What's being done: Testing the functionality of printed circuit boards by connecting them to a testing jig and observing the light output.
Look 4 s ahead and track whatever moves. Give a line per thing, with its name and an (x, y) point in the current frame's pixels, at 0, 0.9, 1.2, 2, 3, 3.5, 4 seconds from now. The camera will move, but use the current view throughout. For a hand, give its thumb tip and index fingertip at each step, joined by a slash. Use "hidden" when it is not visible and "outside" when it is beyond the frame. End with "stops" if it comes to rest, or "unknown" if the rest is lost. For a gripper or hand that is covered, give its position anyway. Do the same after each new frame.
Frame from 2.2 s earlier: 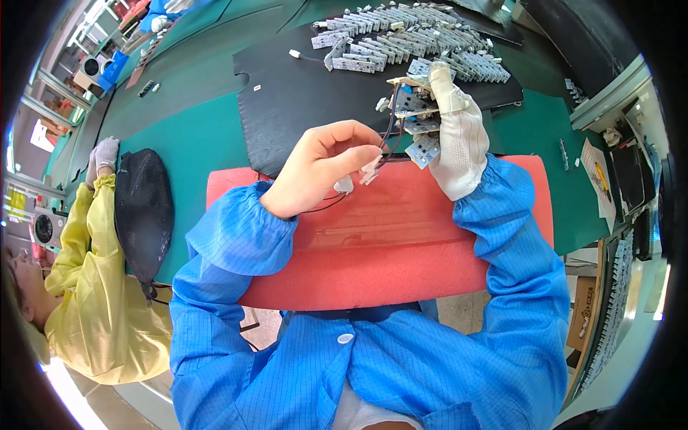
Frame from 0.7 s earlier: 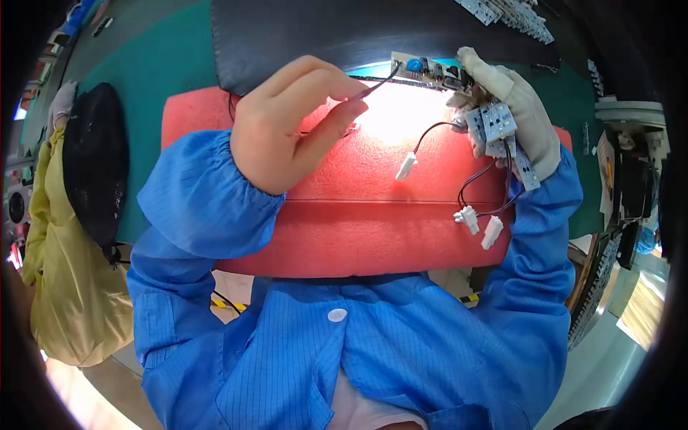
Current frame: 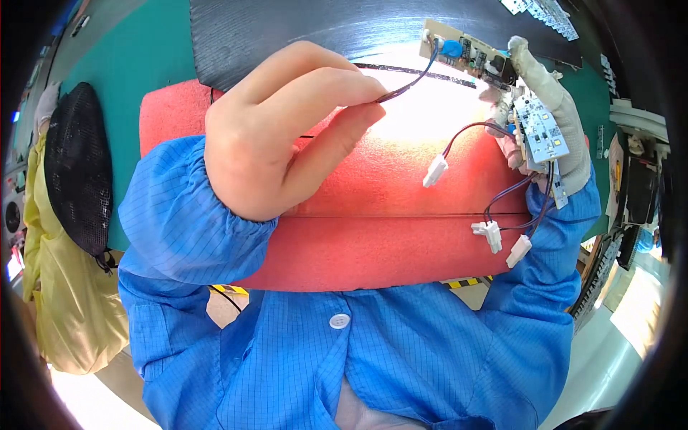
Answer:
bunch of LED circuit boards with wires: (540, 134) (537, 126) (531, 148) (530, 185) (535, 151) (531, 148) (534, 122)
LED circuit board with wire plug: hidden (508, 65) (505, 71) (483, 56) (469, 62) (460, 52) (471, 13)
left hand: (346, 110)/(371, 88) (420, 75)/(411, 71) (395, 37)/(412, 57) (372, 93)/(383, 73) (369, 102)/(368, 83) (356, 108)/(366, 83) (369, 87)/(363, 71)
right hand: (532, 46)/(485, 86) (526, 30)/(468, 24) (537, 52)/(461, 57) (539, 97)/(498, 42) (521, 53)/(500, 71) (518, 35)/(484, 86) (541, 31)/(490, 51)

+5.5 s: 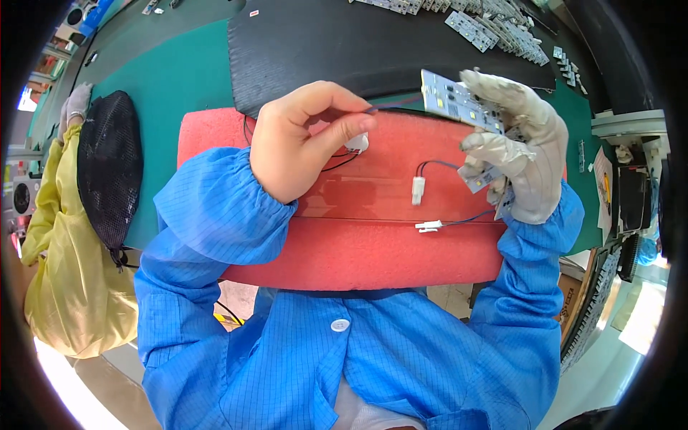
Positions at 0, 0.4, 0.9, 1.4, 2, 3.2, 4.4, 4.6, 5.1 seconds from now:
bunch of LED circuit boards with wires: (486, 177) (494, 166) (488, 158) (489, 151) (504, 159) (505, 204) (495, 190) (495, 192) (510, 177)
LED circuit board with wire plug: (461, 102) (441, 103) (432, 103) (432, 86) hidden hidden hidden hidden hidden
LED circuit board with wire plug: hidden hidden hidden hidden hidden (470, 135) (433, 112) (437, 111) (417, 116)
left hand: (364, 124)/(363, 111) (363, 135)/(364, 114) (347, 128)/(356, 106) (363, 138)/(359, 117) (404, 151)/(392, 117) (375, 130)/(372, 119) (341, 133)/(347, 123) (339, 134)/(347, 110) (358, 111)/(355, 109)
right hand: (477, 139)/(463, 77) (474, 111)/(456, 97) (464, 83)/(441, 86) (479, 72)/(448, 85) (516, 86)/(488, 71) (467, 163)/(457, 102) (465, 92)/(438, 102) (468, 93)/(441, 102) (525, 77)/(462, 94)

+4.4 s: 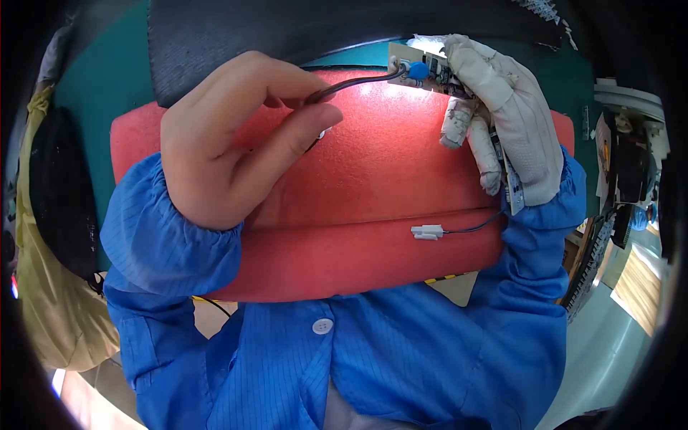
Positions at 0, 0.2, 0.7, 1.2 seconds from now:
bunch of LED circuit boards with wires: (510, 177) (512, 182) (529, 162) (487, 103)
LED circuit board with wire plug: (430, 71) (434, 70) (407, 77) hidden
left hand: (297, 108)/(303, 92) (291, 110)/(299, 75) (317, 73)/(313, 71) (385, 102)/(398, 64)
right hand: (474, 46)/(433, 58) (482, 47)/(437, 58) (562, 39)/(465, 49) (509, 4)/outside

